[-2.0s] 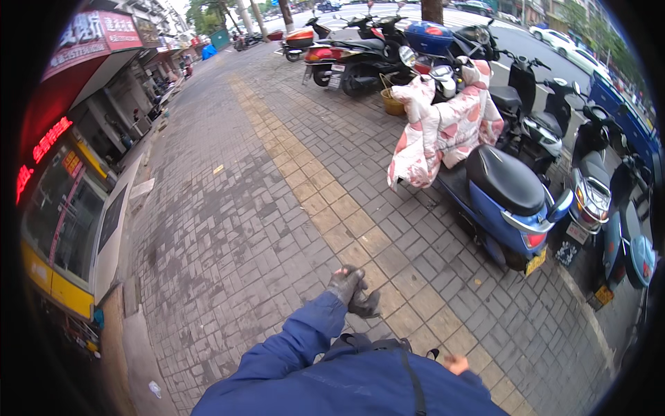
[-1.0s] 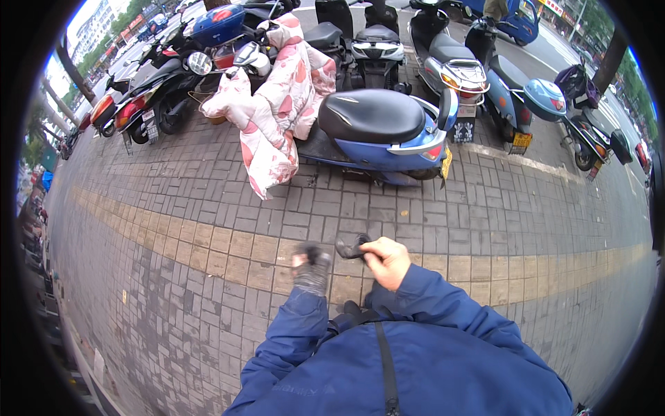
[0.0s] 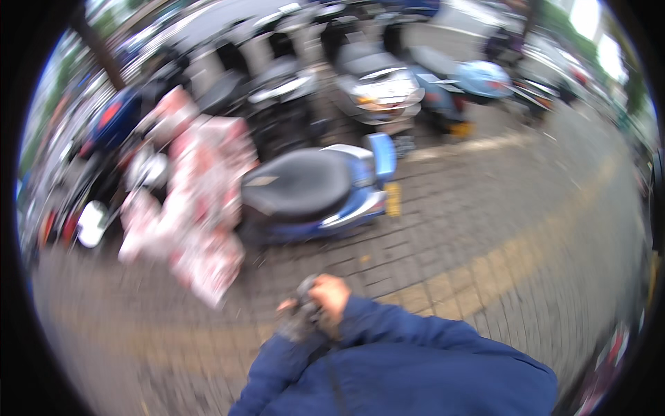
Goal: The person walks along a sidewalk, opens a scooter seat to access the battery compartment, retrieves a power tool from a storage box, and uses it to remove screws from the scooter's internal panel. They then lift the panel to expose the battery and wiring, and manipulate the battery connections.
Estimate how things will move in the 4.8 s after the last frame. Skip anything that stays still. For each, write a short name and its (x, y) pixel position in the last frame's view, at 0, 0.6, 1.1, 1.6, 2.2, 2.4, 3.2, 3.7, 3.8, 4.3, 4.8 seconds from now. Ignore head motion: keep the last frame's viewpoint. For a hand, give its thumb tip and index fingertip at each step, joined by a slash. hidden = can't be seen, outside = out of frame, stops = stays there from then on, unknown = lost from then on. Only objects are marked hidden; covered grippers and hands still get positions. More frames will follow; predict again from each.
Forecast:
blue scooter with pink quilted cover: (255, 203) (255, 203) (255, 203) (255, 203) (255, 203) (255, 203) (255, 203) (262, 204) (266, 202) (262, 219) (262, 222)
left hand: (309, 306)/(306, 312) (312, 261)/(309, 255) (320, 270)/(319, 262) (325, 263)/(325, 255) (330, 246)/(323, 245) (328, 242)/(326, 248) (287, 242)/(289, 246) (156, 244)/(146, 249) (155, 241)/(143, 247) (154, 234)/(137, 241) (149, 237)/(131, 243)
right hand: (315, 298)/(310, 295) (311, 259)/(312, 236) (303, 244)/(299, 243) (310, 235)/(297, 244) (326, 210)/(311, 218) (333, 203)/(311, 215) (353, 199)/(341, 206) (368, 187)/(364, 198) (368, 187)/(366, 198) (366, 190)/(373, 202) (350, 190)/(357, 197)

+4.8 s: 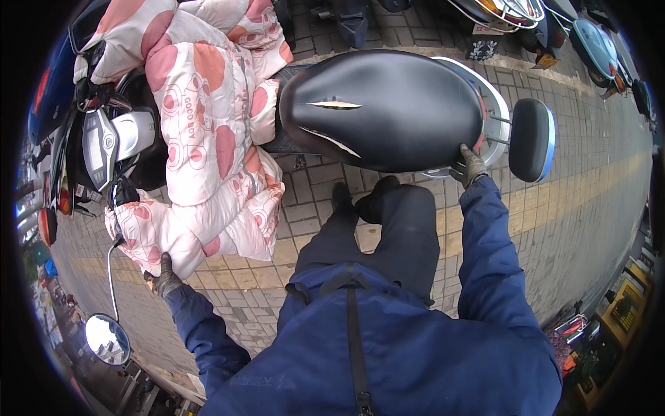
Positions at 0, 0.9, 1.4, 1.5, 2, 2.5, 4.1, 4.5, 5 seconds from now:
blue scooter with pink quilted cover: (296, 125) (290, 111) (290, 115) (295, 111) (295, 110) (284, 117) (309, 114) stops
left hand: (166, 254)/(146, 270) (165, 260)/(146, 275) (163, 254)/(143, 268) (160, 253)/(139, 266) (156, 250)/(135, 255) (158, 248)/(136, 260) (283, 187)/(281, 181) (323, 185)/(319, 184) (371, 178)/(367, 173)
right hand: (462, 145)/(461, 147) (476, 159)/(470, 165) (466, 161)/(465, 160) (469, 162)/(469, 159) (478, 164)/(477, 165) (489, 146)/(486, 147) (407, 218)/(408, 217) (432, 251)/(430, 249) (458, 289)/(452, 287)

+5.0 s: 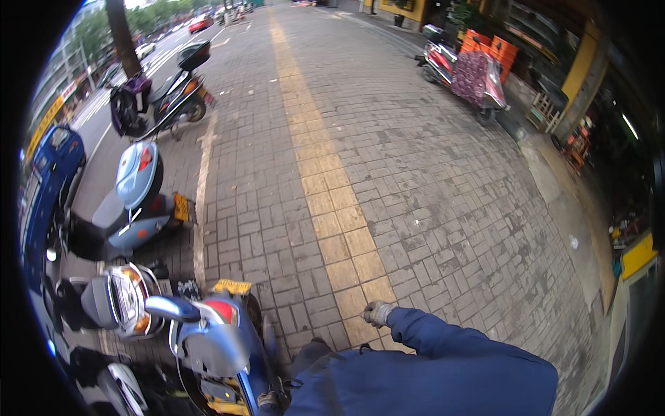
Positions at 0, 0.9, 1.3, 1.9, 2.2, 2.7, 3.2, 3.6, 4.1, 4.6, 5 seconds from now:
left hand: (274, 387)/(272, 388) (312, 199)/(310, 203) (334, 162)/(333, 167) (362, 99)/(360, 102) (367, 90)/(366, 93) (371, 73)/(370, 76) (371, 61)/(369, 63) (373, 54)/(372, 56) (379, 40)/(378, 41) (393, 36)/(393, 37) (416, 40)/(415, 40)
right hand: (364, 311)/(368, 313) (418, 247)/(420, 253) (426, 157)/(426, 161) (432, 133)/(432, 138) (432, 111)/(432, 115) (427, 83)/(427, 85) (420, 72)/(420, 73) (417, 52)/(418, 54) (416, 54)/(415, 56) (426, 50)/(425, 52) (431, 48)/(430, 49)

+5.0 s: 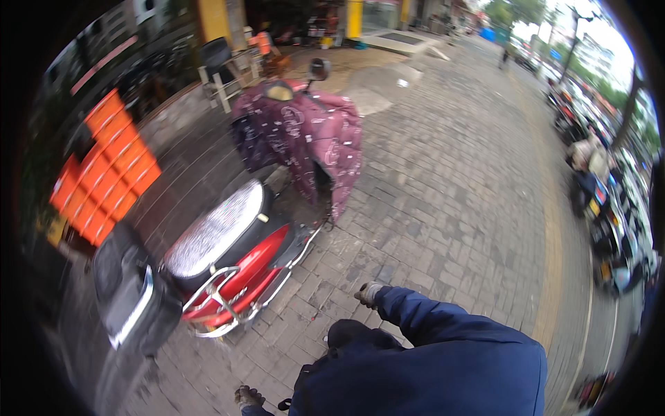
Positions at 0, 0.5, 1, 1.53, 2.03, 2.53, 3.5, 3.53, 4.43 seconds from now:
small keys: hidden hidden hidden hidden hidden (230, 328) outside outside (141, 361)
left hand: (244, 383)/(247, 386) (236, 322)/(235, 325) (254, 315)/(256, 319) (254, 297)/(258, 304) (262, 303)/(264, 303) (253, 334)/(244, 339) outside outside (125, 390)/(127, 391)
right hand: (354, 294)/(360, 298) (315, 210)/(319, 210) (302, 130)/(301, 133) (297, 142)/(296, 143) (298, 212)/(298, 214) (232, 326)/(234, 330) outside outside (143, 363)/(145, 362)

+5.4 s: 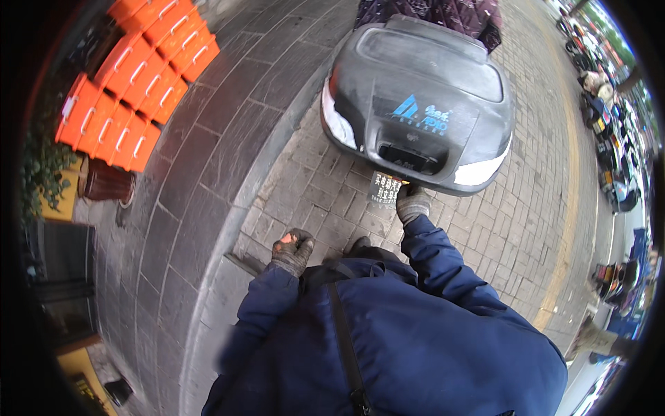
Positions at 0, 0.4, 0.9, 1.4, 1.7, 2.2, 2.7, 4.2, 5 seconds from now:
small keys: (403, 184) (387, 190) (381, 191) hidden hidden hidden hidden hidden hidden
grey top box lid: (421, 99) (421, 99) (421, 99) (421, 99) (421, 99) (421, 99) (421, 99) (448, 33) (413, 25)
left hand: (309, 244)/(309, 242) (337, 209)/(338, 204) (352, 185)/(354, 175) (372, 181)/(378, 167) (393, 182)/(405, 156) (393, 187)/(405, 158) (395, 187)/(407, 156) (405, 30)/(412, 17) outside
right hand: (404, 186)/(408, 184) (393, 194)/(399, 187) (391, 191)/(400, 188) (386, 187)/(394, 183) (380, 186)/(385, 182) (379, 189)/(384, 184) (382, 189)/(384, 184) (428, 217)/(423, 218) (517, 182)/(511, 184)

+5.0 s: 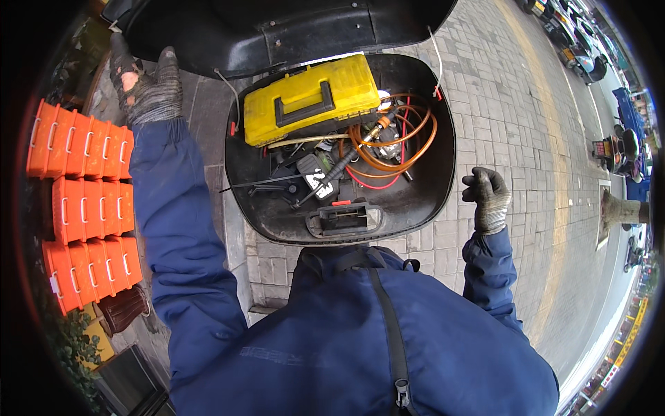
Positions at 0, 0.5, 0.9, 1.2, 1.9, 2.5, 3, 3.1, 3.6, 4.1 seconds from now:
orange air hose with metal nozzle: (387, 140) (387, 140) (389, 136) (393, 136) (377, 93) (393, 91) (358, 71) (360, 68) (360, 62) (357, 60)
left hand: (166, 47)/(120, 38) (332, 168)/(330, 151) (348, 158)/(340, 149) (347, 173)/(340, 150) (313, 117)/(309, 104) (365, 128)/(349, 92) (332, 96)/(320, 78) (332, 97)/(321, 80) (331, 95)/(322, 77) (327, 89)/(317, 73)
right hand: (481, 172)/(475, 172) (470, 157)/(462, 155) (413, 182)/(407, 178) (379, 200)/(383, 196) (356, 159)/(349, 148) (329, 150)/(327, 135) (357, 177)/(355, 175) (356, 180)/(353, 176) (344, 159)/(349, 152) (348, 139)/(353, 144)

